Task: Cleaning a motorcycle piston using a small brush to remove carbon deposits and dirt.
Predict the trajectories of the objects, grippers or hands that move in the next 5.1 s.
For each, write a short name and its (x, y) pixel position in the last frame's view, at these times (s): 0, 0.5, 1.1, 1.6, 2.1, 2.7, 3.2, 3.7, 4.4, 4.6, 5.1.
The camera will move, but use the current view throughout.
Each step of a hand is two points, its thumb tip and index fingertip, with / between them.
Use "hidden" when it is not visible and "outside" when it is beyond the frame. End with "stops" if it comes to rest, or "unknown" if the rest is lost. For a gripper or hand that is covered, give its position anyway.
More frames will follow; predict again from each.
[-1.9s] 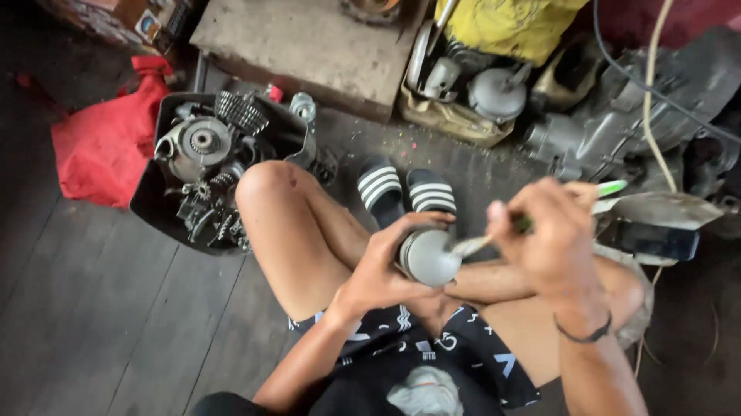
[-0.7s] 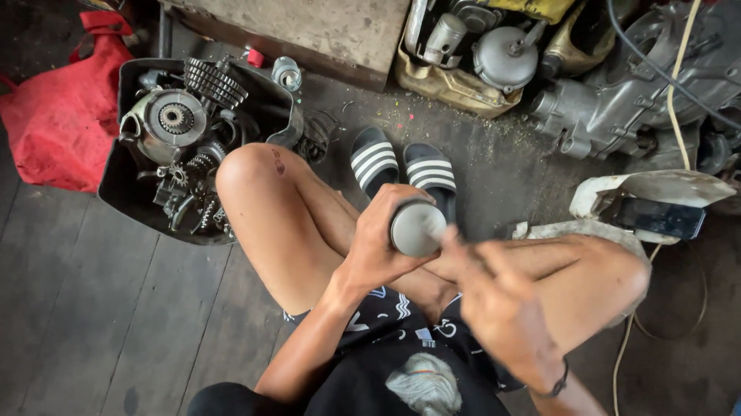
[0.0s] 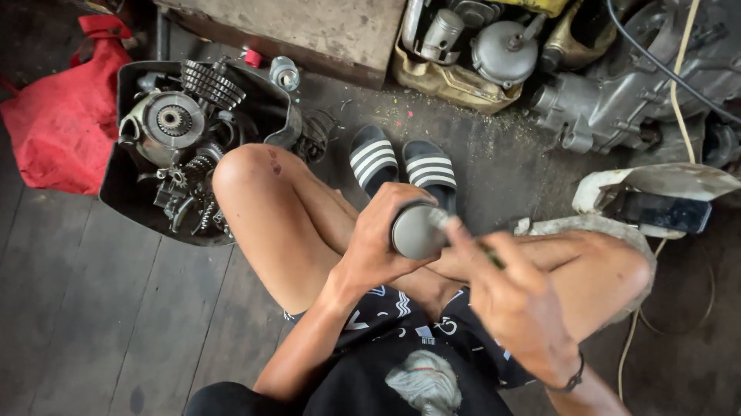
grey metal piston: (418, 230) (421, 232) (428, 232) (427, 221) (423, 215) stops
green-handled toothbrush: (489, 254) (487, 257) (472, 268) (469, 265) (464, 257) (478, 242) (477, 250) (469, 251) (471, 255) (485, 236) (487, 233)
left hand: (439, 251)/(431, 203) (441, 251)/(436, 203) (442, 252)/(439, 204) (438, 243)/(441, 197) (433, 237)/(438, 189) (431, 237)/(434, 187) (431, 235)/(434, 184) stops
right hand: (470, 282)/(442, 239) (472, 281)/(440, 238) (464, 277)/(436, 234) (455, 274)/(435, 227) (454, 270)/(430, 223) (461, 265)/(429, 220) (463, 270)/(437, 222) (459, 268)/(426, 227) (458, 265)/(436, 220) (472, 253)/(443, 205) (472, 252)/(443, 204)

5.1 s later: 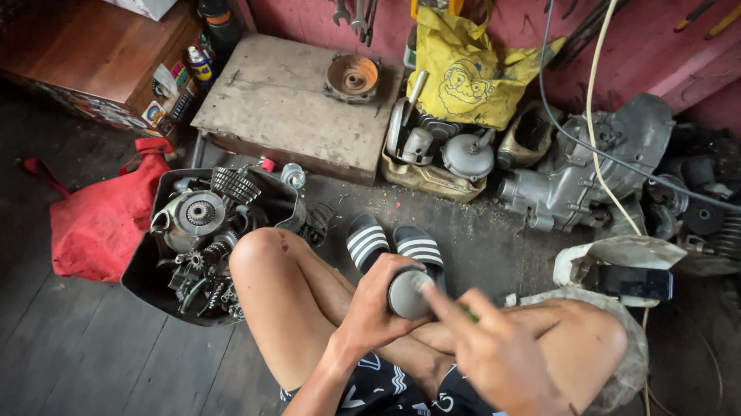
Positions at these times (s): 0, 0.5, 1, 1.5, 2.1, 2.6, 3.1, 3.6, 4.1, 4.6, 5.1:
grey metal piston: (410, 292) (414, 295) (416, 298) (422, 303) (423, 308) (423, 308) (412, 304) (422, 321) (415, 315) (414, 317) (421, 319)
green-handled toothbrush: (468, 312) (472, 314) (467, 322) (468, 333) (469, 335) (474, 333) (489, 337) (487, 332) (484, 334) (479, 336) (468, 325)
left hand: (424, 312)/(421, 268) (427, 314)/(424, 268) (429, 321)/(428, 273) (435, 323)/(433, 278) (433, 325)/(433, 283) (434, 324)/(432, 283) (434, 329)/(425, 280) (435, 338)/(434, 291) (432, 336)/(428, 289) (433, 340)/(431, 292) (442, 345)/(434, 292)
right hand: (458, 331)/(428, 286) (461, 330)/(430, 287) (458, 338)/(427, 295) (463, 346)/(428, 305) (464, 352)/(424, 311) (463, 356)/(426, 315) (474, 344)/(446, 309) (471, 339)/(444, 304) (470, 347)/(445, 309) (462, 345)/(444, 311) (463, 338)/(445, 299)

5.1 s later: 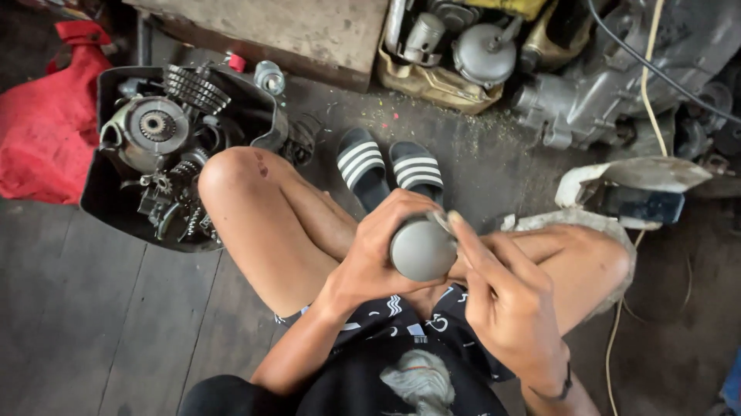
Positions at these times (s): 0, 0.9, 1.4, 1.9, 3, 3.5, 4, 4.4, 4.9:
grey metal piston: (421, 247) (414, 245) stops
green-handled toothbrush: (477, 254) (475, 256) (482, 262) (478, 275) (454, 302) (466, 296) (461, 299) (476, 284) (473, 282)
left hand: (443, 274)/(439, 218) (435, 271)/(429, 218) (433, 272)/(429, 217) (428, 263)/(425, 214) (430, 266)/(431, 216) (432, 268)/(425, 214) stops
right hand: (469, 268)/(452, 226) (472, 274)/(449, 230) (468, 273)/(445, 231) (459, 278)/(428, 235) (456, 303)/(414, 265) (462, 298)/(429, 262) (457, 302)/(425, 266) (456, 286)/(431, 255) (456, 285)/(429, 250)

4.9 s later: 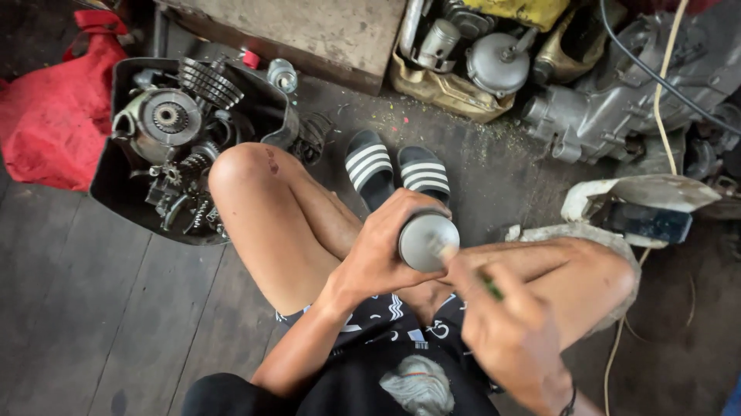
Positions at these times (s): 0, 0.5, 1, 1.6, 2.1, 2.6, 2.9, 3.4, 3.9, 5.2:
grey metal piston: (427, 240) (424, 237) (411, 234) (411, 233) (412, 231) (415, 232) (413, 234) (410, 243) (419, 283) (407, 238)
green-handled toothbrush: (489, 284) (483, 281) (470, 260) (454, 272) (448, 273) (448, 270) (466, 267) (475, 157) (320, 114) (491, 247)
left hand: (444, 265)/(442, 214) (436, 262)/(434, 211) (426, 260)/(421, 203) (424, 261)/(420, 205) (429, 256)/(424, 205) (433, 255)/(430, 205) (427, 260)/(425, 207) (425, 274)/(422, 216) (434, 309)/(427, 250) (422, 261)/(416, 210)
right hand: (470, 286)/(446, 250) (469, 283)/(436, 248) (461, 269)/(431, 233) (448, 265)/(428, 251) (441, 280)/(414, 249) (444, 276)/(421, 248) (457, 279)/(420, 243) (473, 181)/(464, 129) (330, 140)/(304, 104) (470, 271)/(442, 234)

